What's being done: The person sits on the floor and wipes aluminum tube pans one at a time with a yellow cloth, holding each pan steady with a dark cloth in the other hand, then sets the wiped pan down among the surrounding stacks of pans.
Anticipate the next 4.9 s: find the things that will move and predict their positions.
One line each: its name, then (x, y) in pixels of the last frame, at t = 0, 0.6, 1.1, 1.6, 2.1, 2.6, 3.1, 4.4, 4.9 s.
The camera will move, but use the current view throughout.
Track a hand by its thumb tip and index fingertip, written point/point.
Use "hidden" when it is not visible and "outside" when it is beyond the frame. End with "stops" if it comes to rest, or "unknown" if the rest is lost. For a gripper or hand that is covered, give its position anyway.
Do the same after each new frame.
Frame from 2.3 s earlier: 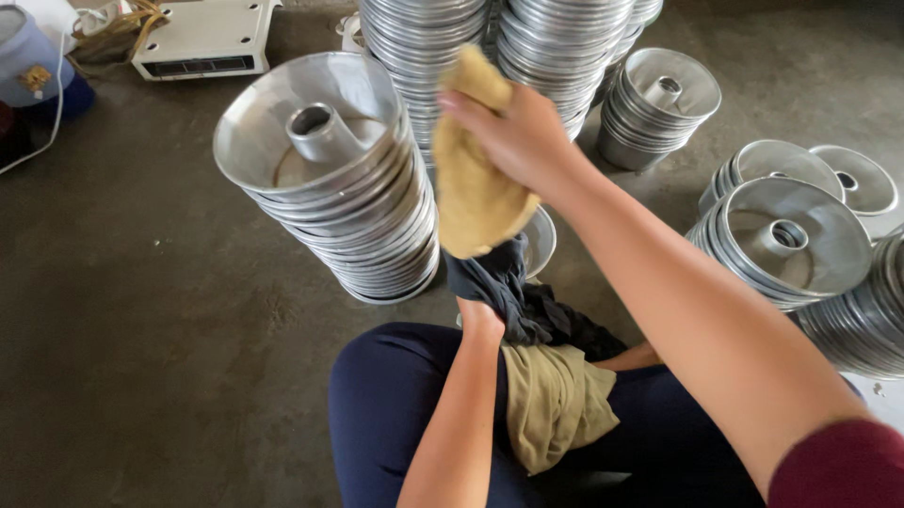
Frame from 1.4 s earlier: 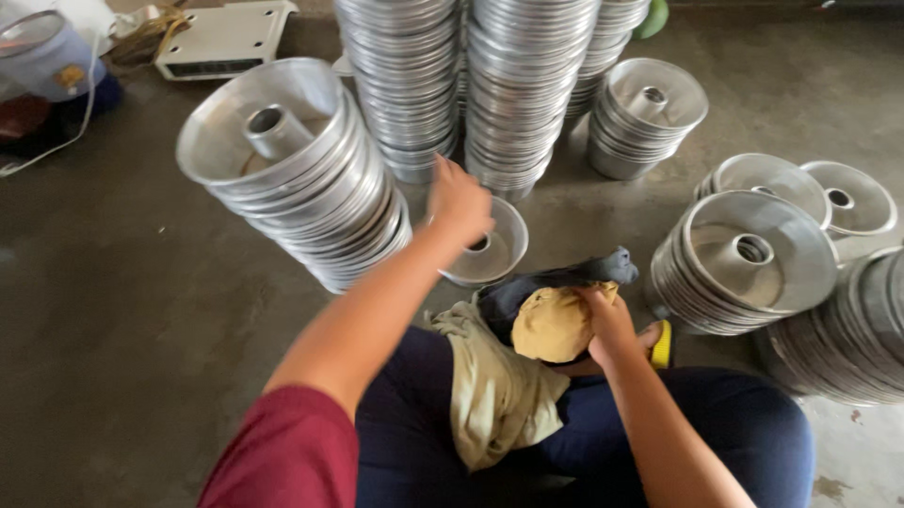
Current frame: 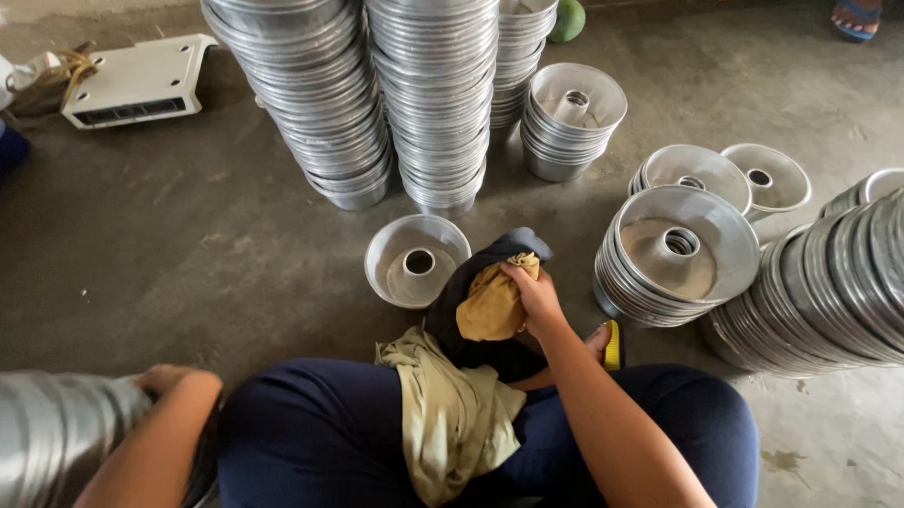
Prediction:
yellow cloth: (493, 302) (494, 303) (493, 304) (490, 306) (474, 313) (472, 292) (501, 305) (515, 306) (513, 307)
short stack of tube pans: (670, 262) (670, 262) (670, 262) (670, 262) (669, 263) (650, 196) (307, 216) (273, 252) (265, 265)
single aluminum tube pan: (684, 244) (684, 244) (684, 244) (684, 244) (673, 247) (651, 177) (292, 203) (289, 222) (265, 206)
left hand: (217, 411)/(183, 389) outside/(109, 507) (181, 483)/(145, 476) (510, 254)/(501, 232) (634, 278)/(588, 266) (586, 233)/(588, 234) (284, 273)/(300, 268) (251, 246)/(253, 247) (233, 248)/(237, 246)
right hand: (507, 264)/(505, 260) (506, 268)/(505, 268) (507, 269)/(506, 268) (503, 267)/(503, 265) (488, 274)/(491, 275) (492, 271)/(493, 271) (513, 269)/(512, 267) (531, 272)/(530, 269) (526, 272)/(525, 270)

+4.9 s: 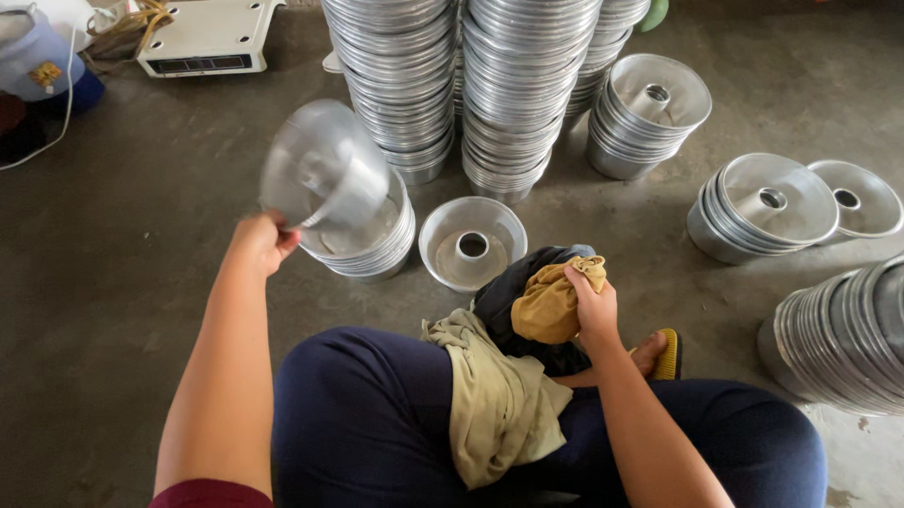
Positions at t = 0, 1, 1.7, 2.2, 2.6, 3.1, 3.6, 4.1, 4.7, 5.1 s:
yellow cloth: (551, 302) (549, 302) (548, 303) (544, 303) (542, 302) (541, 301) (541, 301) (539, 300) (551, 293) (558, 366)
single aluminum tube pan: (323, 169) (345, 168) (391, 156) (430, 154) (443, 151) (451, 154) (454, 153) (457, 153) (439, 159) (463, 198)
left hand: (283, 209)/(287, 207) (332, 199)/(305, 201) (421, 194)/(341, 154) (451, 214)/(380, 140) (457, 217)/(394, 133) (460, 225)/(403, 136) (459, 223)/(404, 133) (462, 224)/(407, 133) (453, 203)/(380, 149) (409, 238)/(411, 215)
right hand: (570, 268)/(568, 266) (569, 269)/(567, 266) (567, 269)/(566, 266) (563, 269)/(563, 265) (561, 268)/(562, 265) (560, 268)/(560, 266) (557, 267)/(558, 266) (555, 266)/(556, 266) (566, 261)/(568, 259) (549, 369)/(539, 330)

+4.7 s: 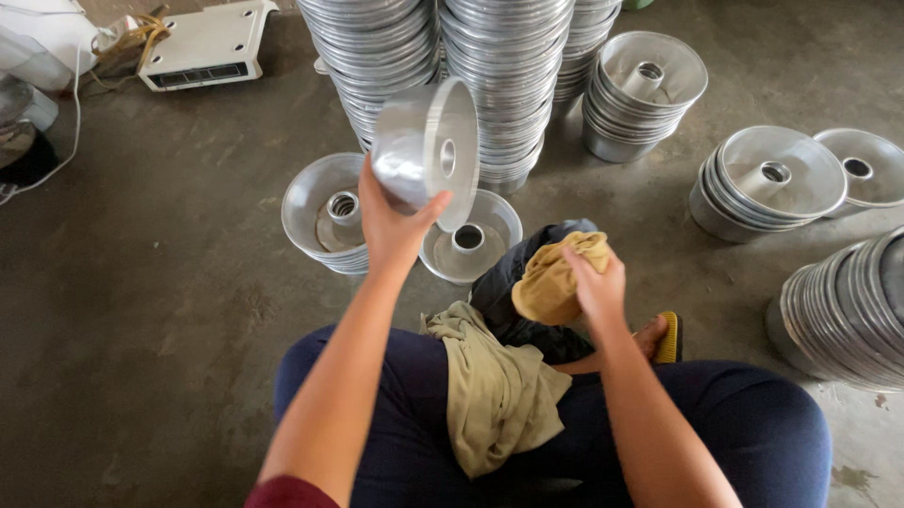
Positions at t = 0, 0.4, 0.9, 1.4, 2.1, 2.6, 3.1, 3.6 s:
yellow cloth: (554, 281) (561, 354) (622, 336) (649, 305) (633, 341) (657, 273) (598, 295) (584, 368)
dark cloth: (503, 294) (503, 294) (503, 294) (525, 291) (445, 298) (466, 297) (510, 306) (500, 307)
single aluminum tube pan: (428, 154) (459, 191) (578, 230) (694, 186) (566, 252) (552, 280) (571, 321) (560, 324)
left hand: (448, 197)/(373, 147) (408, 234)/(409, 211) (504, 253)/(511, 235) (524, 261)/(522, 255) (484, 293)/(483, 271) (501, 289)/(503, 277) (537, 318)/(533, 293) (524, 316)/(531, 307)
right hand: (568, 248)/(569, 246) (552, 357)/(540, 318) (638, 269)/(627, 267) (709, 256)/(697, 256) (632, 280)/(619, 275) (708, 238)/(699, 236) (546, 329)/(542, 306) (540, 324)/(535, 310)

